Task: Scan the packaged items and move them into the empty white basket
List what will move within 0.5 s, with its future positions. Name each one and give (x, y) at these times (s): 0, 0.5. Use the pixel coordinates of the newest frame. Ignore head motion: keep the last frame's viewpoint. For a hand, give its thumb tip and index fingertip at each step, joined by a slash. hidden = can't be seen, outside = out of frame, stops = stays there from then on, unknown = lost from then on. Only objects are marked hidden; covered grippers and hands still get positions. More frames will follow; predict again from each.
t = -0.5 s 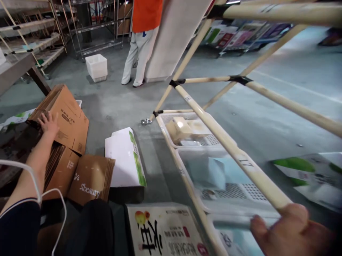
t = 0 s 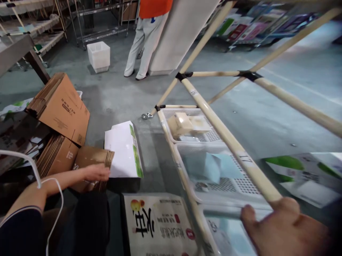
bundle of flattened Sbeauty cartons: (94, 167) (84, 161)
left hand: (99, 177)/(104, 178) (85, 184)/(86, 189)

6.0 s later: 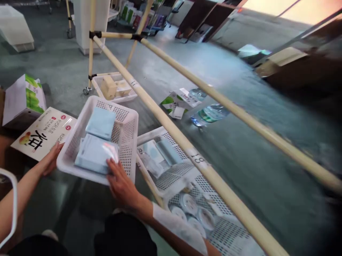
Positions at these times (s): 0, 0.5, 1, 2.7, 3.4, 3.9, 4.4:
white perforated basket: (100, 141) (91, 185) stops
white perforated basket: (163, 158) (163, 158) (163, 158) (104, 160) (89, 178) stops
light blue packaged box: (101, 123) (101, 123) (88, 161) hidden hidden hidden hidden
blue and white Sbeauty box: (169, 151) (169, 151) (169, 151) (169, 151) (81, 140) (85, 152) (88, 164)
left hand: (66, 145)/(70, 148) (67, 190)/(66, 177) (77, 207)/(84, 204) (79, 165)/(78, 160) (87, 175)/(79, 162) (92, 198)/(99, 174) (90, 213)/(101, 199)
right hand: (111, 180)/(103, 180) (95, 157)/(98, 159) (93, 164)/(93, 146) (100, 215)/(96, 204) (85, 148)/(88, 132) unknown

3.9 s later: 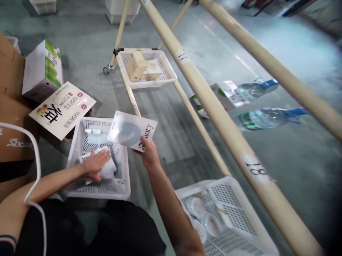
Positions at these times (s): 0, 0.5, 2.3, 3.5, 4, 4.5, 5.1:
white perforated basket: (99, 159) (99, 159) (105, 162) (101, 150) hidden hidden hidden
white perforated basket: (146, 68) (146, 68) (151, 62) hidden (100, 148) stops
blue and white Sbeauty box: (97, 134) (99, 146) (101, 135) (101, 135) hidden hidden hidden
beige Sbeauty box: (137, 65) (137, 65) (137, 65) (137, 65) (105, 176) (115, 162) (103, 177)
left hand: (100, 177)/(109, 158) (97, 190)/(108, 180) (80, 149)/(79, 145) (64, 132)/(59, 121) (101, 195)/(110, 169) (89, 160)/(91, 159) (101, 128)/(98, 119)

